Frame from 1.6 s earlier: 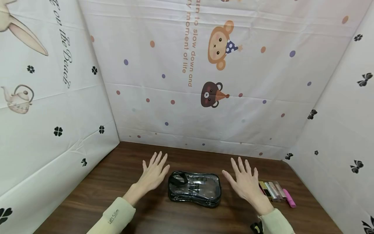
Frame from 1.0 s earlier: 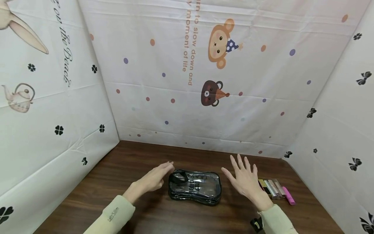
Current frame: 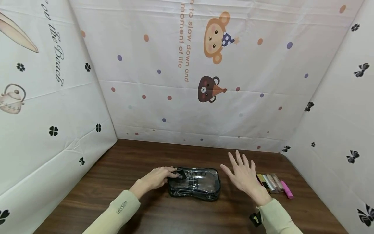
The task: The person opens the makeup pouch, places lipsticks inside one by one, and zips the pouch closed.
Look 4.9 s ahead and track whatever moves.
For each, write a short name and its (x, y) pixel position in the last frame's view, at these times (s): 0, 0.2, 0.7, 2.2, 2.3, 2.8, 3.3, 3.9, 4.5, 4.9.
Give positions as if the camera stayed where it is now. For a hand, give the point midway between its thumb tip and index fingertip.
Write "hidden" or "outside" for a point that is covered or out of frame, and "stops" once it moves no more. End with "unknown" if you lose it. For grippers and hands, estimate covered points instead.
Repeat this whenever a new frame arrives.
clear makeup pouch with black trim: (195, 183) (196, 182) (200, 176) (195, 169) (195, 170) (195, 172) (194, 174) (182, 166) (181, 170) (181, 170)
left hand: (172, 179) (173, 178) (180, 172) (197, 154) (199, 155) (201, 154) (198, 155) stops
right hand: (228, 161) (228, 160) (228, 160) (213, 151) (208, 153) (199, 157) (196, 165) (191, 171) (196, 167) (196, 166)

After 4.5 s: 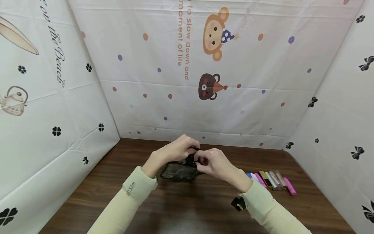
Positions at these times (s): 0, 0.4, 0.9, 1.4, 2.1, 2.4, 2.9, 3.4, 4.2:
left hand: (198, 154) (199, 154) (202, 153) (202, 153) (194, 161) stops

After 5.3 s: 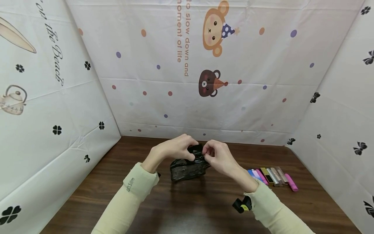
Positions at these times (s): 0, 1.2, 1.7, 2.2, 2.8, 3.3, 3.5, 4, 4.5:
clear makeup pouch with black trim: (189, 164) (189, 163) (189, 162) (191, 161) (192, 159) (191, 160) (192, 165) (202, 172) (200, 173)
left hand: (192, 157) (198, 155) (195, 159) (192, 159) (195, 153) (194, 149) (190, 154) (180, 164) (176, 168)
right hand: (206, 156) (206, 160) (206, 161) (212, 157) (213, 155) (203, 150) (198, 152) (192, 164) (189, 167)

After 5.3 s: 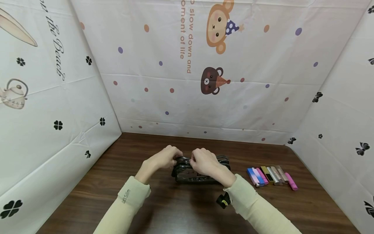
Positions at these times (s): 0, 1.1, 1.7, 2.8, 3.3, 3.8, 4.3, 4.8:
right hand: (193, 165) (200, 163) (203, 164) unknown

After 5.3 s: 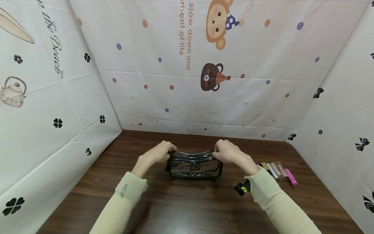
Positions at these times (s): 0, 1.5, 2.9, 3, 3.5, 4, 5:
right hand: (219, 157) (226, 157) (224, 162) (225, 162) (227, 163) (230, 161) (231, 161)

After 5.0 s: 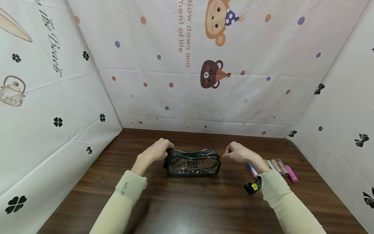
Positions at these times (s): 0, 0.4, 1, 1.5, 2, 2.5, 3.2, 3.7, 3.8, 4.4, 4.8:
blue and pink gradient lipstick: hidden hidden hidden (253, 171) (253, 171) (252, 170) (246, 168) (240, 160) (238, 158) (233, 149) (229, 144)
left hand: (169, 154) (168, 154) (172, 149) (177, 152) (178, 153) (180, 156) stops
right hand: (231, 158) (230, 163) (228, 166) (240, 165) (258, 168) (255, 173) (252, 171) (245, 165) (244, 164) (239, 155) (235, 151)

